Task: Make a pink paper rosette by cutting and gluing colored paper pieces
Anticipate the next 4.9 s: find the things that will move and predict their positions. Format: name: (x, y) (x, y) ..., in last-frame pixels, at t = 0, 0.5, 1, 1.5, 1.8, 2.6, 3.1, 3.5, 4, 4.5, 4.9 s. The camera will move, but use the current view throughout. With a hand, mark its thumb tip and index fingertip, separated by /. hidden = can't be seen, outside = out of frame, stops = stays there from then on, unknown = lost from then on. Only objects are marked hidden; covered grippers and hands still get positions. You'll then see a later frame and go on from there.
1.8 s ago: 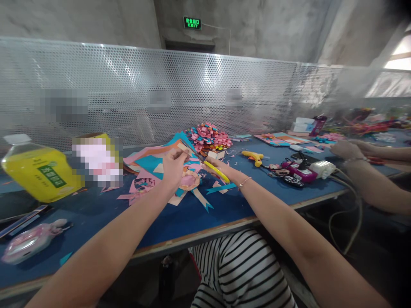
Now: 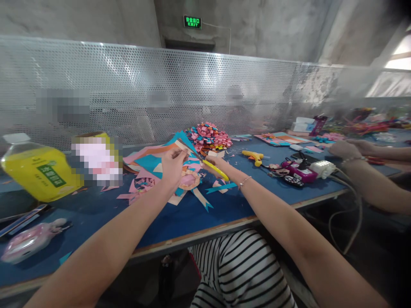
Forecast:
yellow-handled scissors: (205, 163) (209, 157) (218, 149) (219, 149) (214, 149) (209, 157) (205, 161) (204, 162) (203, 162) (218, 167) (219, 167)
beige notched paper strip: (182, 146) (182, 148) (200, 160) (206, 160) (204, 160) (181, 146) (181, 145) (181, 145) (182, 146) (193, 155) (203, 160)
left hand: (188, 150)/(186, 152) (190, 154)/(186, 156) (199, 163)/(200, 164) (198, 163)/(199, 164) (204, 165)/(205, 163) (189, 149)/(185, 153) (188, 148)/(186, 153) (188, 149)/(185, 154) (188, 149)/(186, 154) (197, 158)/(189, 162) (207, 168)/(202, 168)
right hand: (198, 167)/(208, 167) (201, 159)/(210, 161) (203, 153)/(209, 157) (204, 160)/(209, 157) (207, 158)/(211, 152) (201, 161)/(207, 160) (197, 165)/(202, 167) (195, 166)/(203, 168) (195, 166)/(205, 166) (223, 163)/(225, 157) (250, 158)/(256, 154)

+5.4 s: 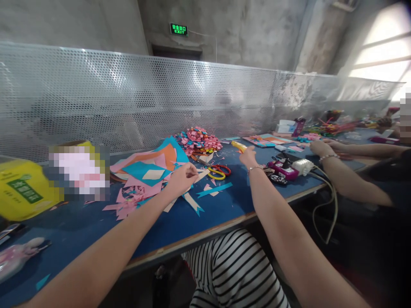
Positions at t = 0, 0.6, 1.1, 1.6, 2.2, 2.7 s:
yellow hot glue gun: (241, 147) (231, 143) stops
beige notched paper strip: (201, 175) (209, 188) (209, 189) (209, 189) hidden hidden
blue notched paper strip: (215, 190) (215, 190) (215, 190) (215, 190) (219, 187) (222, 186)
left hand: (199, 178)/(197, 175) (202, 189)/(206, 187) (202, 189)/(207, 189) (207, 193)/(208, 188) (204, 192)/(208, 193) (201, 193)/(204, 197)
right hand: (241, 157)/(246, 148) (233, 151)/(237, 145) stops

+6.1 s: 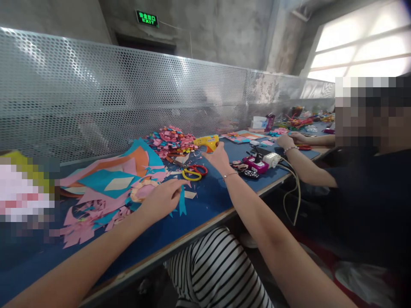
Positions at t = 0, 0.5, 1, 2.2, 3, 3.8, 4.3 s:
yellow hot glue gun: (208, 141) (214, 138) (215, 136) (186, 179) (185, 182) (187, 177) (188, 170)
left hand: (176, 191)/(188, 182) (187, 172)/(193, 163) (195, 165)/(203, 154) (156, 224)/(179, 220) (160, 224)/(182, 224) stops
right hand: (203, 153)/(214, 145) (208, 147)/(219, 142) (208, 146)/(219, 142) (197, 186)/(194, 179) (198, 186)/(197, 180) (198, 181)/(200, 176) (198, 175)/(200, 170)

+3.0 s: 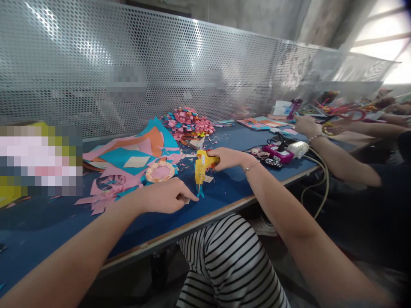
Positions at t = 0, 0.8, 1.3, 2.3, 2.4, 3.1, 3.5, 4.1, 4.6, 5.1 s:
yellow hot glue gun: (202, 164) (204, 159) (205, 152) (205, 164) (205, 164) (205, 161) (207, 154) (214, 139) (233, 144) (236, 146)
beige notched paper strip: (185, 199) (185, 198) (185, 199) (186, 198) (185, 199) (186, 199) (185, 199) (185, 198) (183, 175) (192, 169)
left hand: (177, 203)/(197, 205) (177, 203)/(197, 203) (178, 202)/(197, 203) (179, 202)/(197, 203) (179, 202)/(197, 203) (178, 201)/(196, 203) (178, 202)/(196, 203) (177, 201)/(196, 204) (189, 179)/(197, 172) (194, 170)/(185, 159)
right hand: (214, 170)/(213, 164) (214, 164)/(216, 159) (214, 159)/(216, 153) (217, 169)/(216, 164) (217, 169)/(217, 164) (217, 165)/(218, 161) (217, 158)/(219, 155) (220, 140)/(219, 136) (236, 145)/(239, 142) (193, 163)/(197, 163)

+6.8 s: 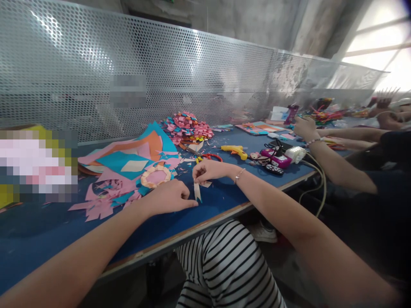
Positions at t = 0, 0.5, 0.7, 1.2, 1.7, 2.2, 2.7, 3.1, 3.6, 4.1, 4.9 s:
blue notched paper strip: (198, 196) (198, 196) (198, 196) (198, 196) (198, 196) (198, 196) (198, 196) (198, 196) (198, 196) (198, 196) (195, 182)
left hand: (197, 203)/(178, 207) (196, 203)/(177, 206) (199, 201)/(178, 205) (201, 201)/(185, 198) (200, 203)/(195, 170) (201, 203)/(198, 174) (201, 203)/(199, 174) (201, 202)/(198, 174) (201, 203)/(198, 175) (200, 203)/(195, 172) (193, 187)/(190, 171)
right hand: (195, 185)/(197, 182) (195, 185)/(197, 183) (195, 184)/(197, 183) (197, 186)/(197, 183) (198, 182)/(197, 184) (198, 182)/(195, 181) (200, 182)/(196, 181) (200, 182)/(195, 180) (204, 178)/(196, 183) (204, 178)/(196, 183) (195, 174)/(189, 168)

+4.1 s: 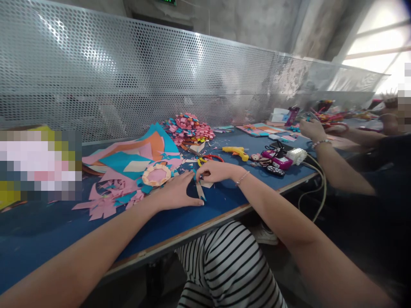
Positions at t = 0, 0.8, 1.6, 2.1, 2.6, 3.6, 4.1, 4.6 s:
left hand: (202, 204)/(196, 172) (195, 188)/(192, 172) (194, 187)/(194, 180) (195, 186)/(194, 181) (199, 188)/(193, 180) (202, 191)/(193, 179) (200, 192)/(194, 177) (199, 196)/(193, 176)
right hand: (206, 179)/(198, 183) (197, 174)/(191, 169) (195, 175)/(191, 171) stops

